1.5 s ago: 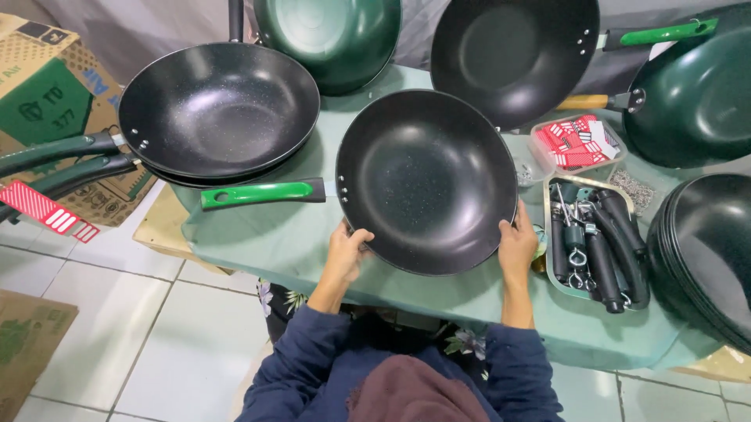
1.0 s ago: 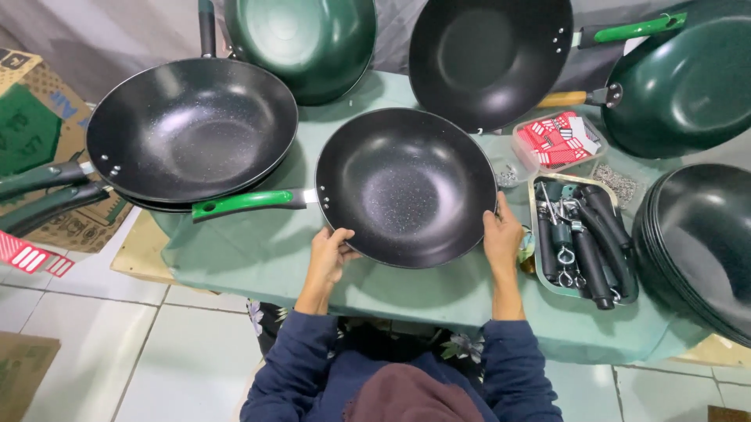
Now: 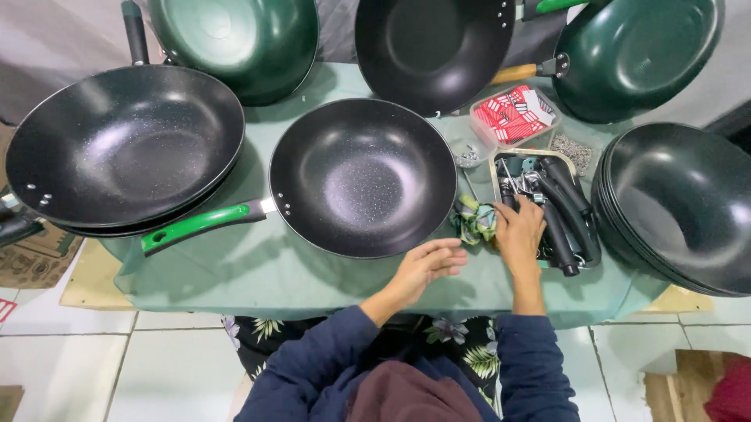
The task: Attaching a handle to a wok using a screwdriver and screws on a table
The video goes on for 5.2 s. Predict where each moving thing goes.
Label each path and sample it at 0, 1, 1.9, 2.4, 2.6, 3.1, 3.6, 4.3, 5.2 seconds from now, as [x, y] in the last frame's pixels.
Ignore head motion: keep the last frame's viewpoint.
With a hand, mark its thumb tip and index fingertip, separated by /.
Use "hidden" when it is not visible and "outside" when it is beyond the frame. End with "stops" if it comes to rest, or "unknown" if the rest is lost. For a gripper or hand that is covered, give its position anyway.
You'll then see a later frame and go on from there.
black wok with bright green handle: [363, 178] [363, 178] [363, 178] [363, 178] [362, 181] [363, 168] [378, 148] [388, 129] [357, 121]
yellow-handled screwdriver: [473, 195] [488, 233] [388, 209] [349, 201] [348, 205] [360, 207] [340, 208] [361, 183] [354, 147]
left hand: [449, 251]/[459, 242] [480, 225]/[473, 212] [381, 243]/[381, 211] [291, 220]/[280, 219] [314, 220]/[303, 216] [300, 210]/[279, 203] [298, 168]/[283, 152] [304, 151]/[299, 145] [280, 150]/[269, 143]
right hand: [498, 214]/[495, 207] [484, 250]/[500, 246] [414, 222]/[414, 202] [374, 213]/[371, 197] [372, 215]/[369, 199] [379, 220]/[376, 204] [357, 224]/[355, 209] [376, 201]/[376, 187] [383, 167]/[382, 142]

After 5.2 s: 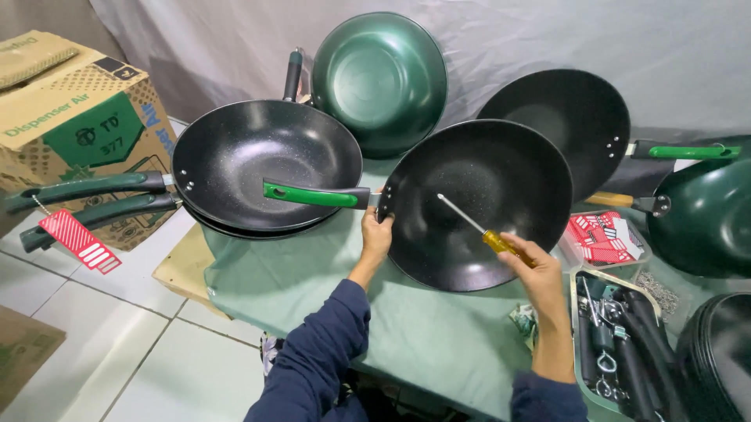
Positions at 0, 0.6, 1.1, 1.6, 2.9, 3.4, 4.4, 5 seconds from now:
black wok with bright green handle: [475, 205] [487, 209] [497, 210] stops
yellow-handled screwdriver: [483, 232] [479, 222] [464, 220] [461, 219] [463, 215] [463, 213] stops
left hand: [395, 207]/[388, 198] [401, 215]/[390, 186] [409, 207]/[407, 199] [412, 207]/[413, 203] [408, 210]/[409, 202] [406, 218]/[399, 188] [409, 214]/[406, 193] [410, 213]/[407, 198]
right hand: [495, 255]/[501, 233] [510, 238]/[513, 230] [498, 236]/[498, 228] [496, 236]/[496, 228] [504, 234]/[522, 211] [510, 234]/[523, 209] [520, 232]/[524, 214] [524, 221]/[525, 207]

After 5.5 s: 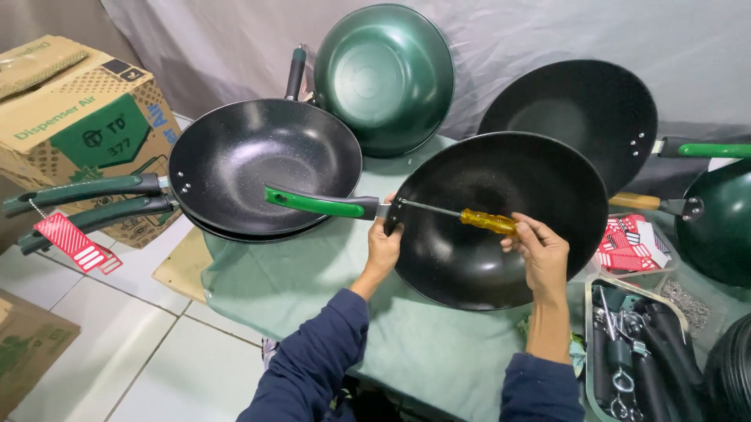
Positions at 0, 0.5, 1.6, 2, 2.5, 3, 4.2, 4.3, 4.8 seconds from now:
left hand: [402, 215]/[402, 207] [401, 219]/[396, 197] [400, 218]/[401, 210] [399, 224]/[390, 190] [398, 217]/[397, 197] [396, 214]/[398, 212] [395, 216]/[397, 208] [394, 220]/[395, 215] [394, 220]/[392, 224]

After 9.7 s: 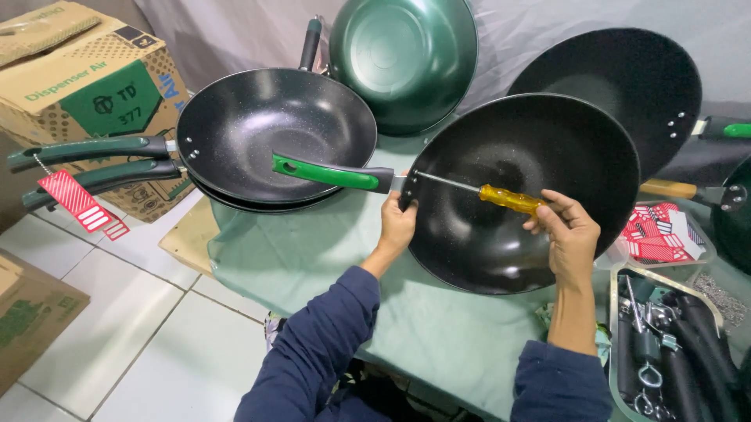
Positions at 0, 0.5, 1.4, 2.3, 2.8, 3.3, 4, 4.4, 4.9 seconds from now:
left hand: [416, 194]/[416, 190] [416, 192]/[416, 190] [415, 197]/[417, 194] [414, 201]/[415, 197] [415, 199]/[416, 194] [415, 196]/[415, 190] [414, 200]/[414, 198] [418, 192]/[417, 176] [416, 198]/[408, 167]

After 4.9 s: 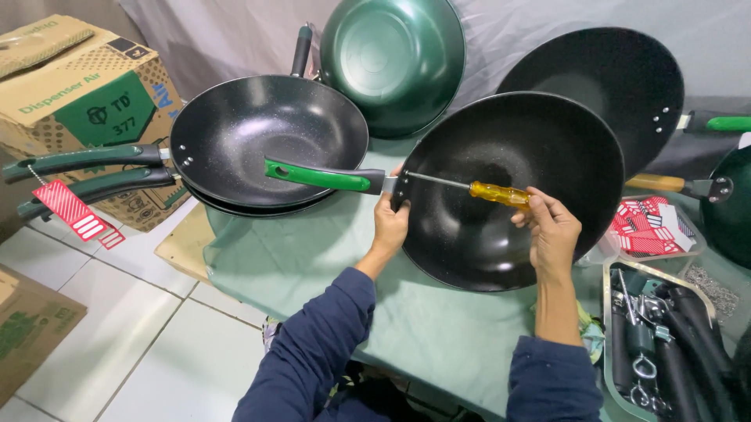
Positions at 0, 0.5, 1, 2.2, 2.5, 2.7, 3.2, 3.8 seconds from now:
left hand: [409, 199]/[401, 168] [410, 195]/[409, 180] [410, 195]/[410, 184] [412, 201]/[401, 169] [412, 195]/[410, 184] [408, 202]/[408, 200] [408, 203]/[406, 203] [409, 205]/[398, 167]

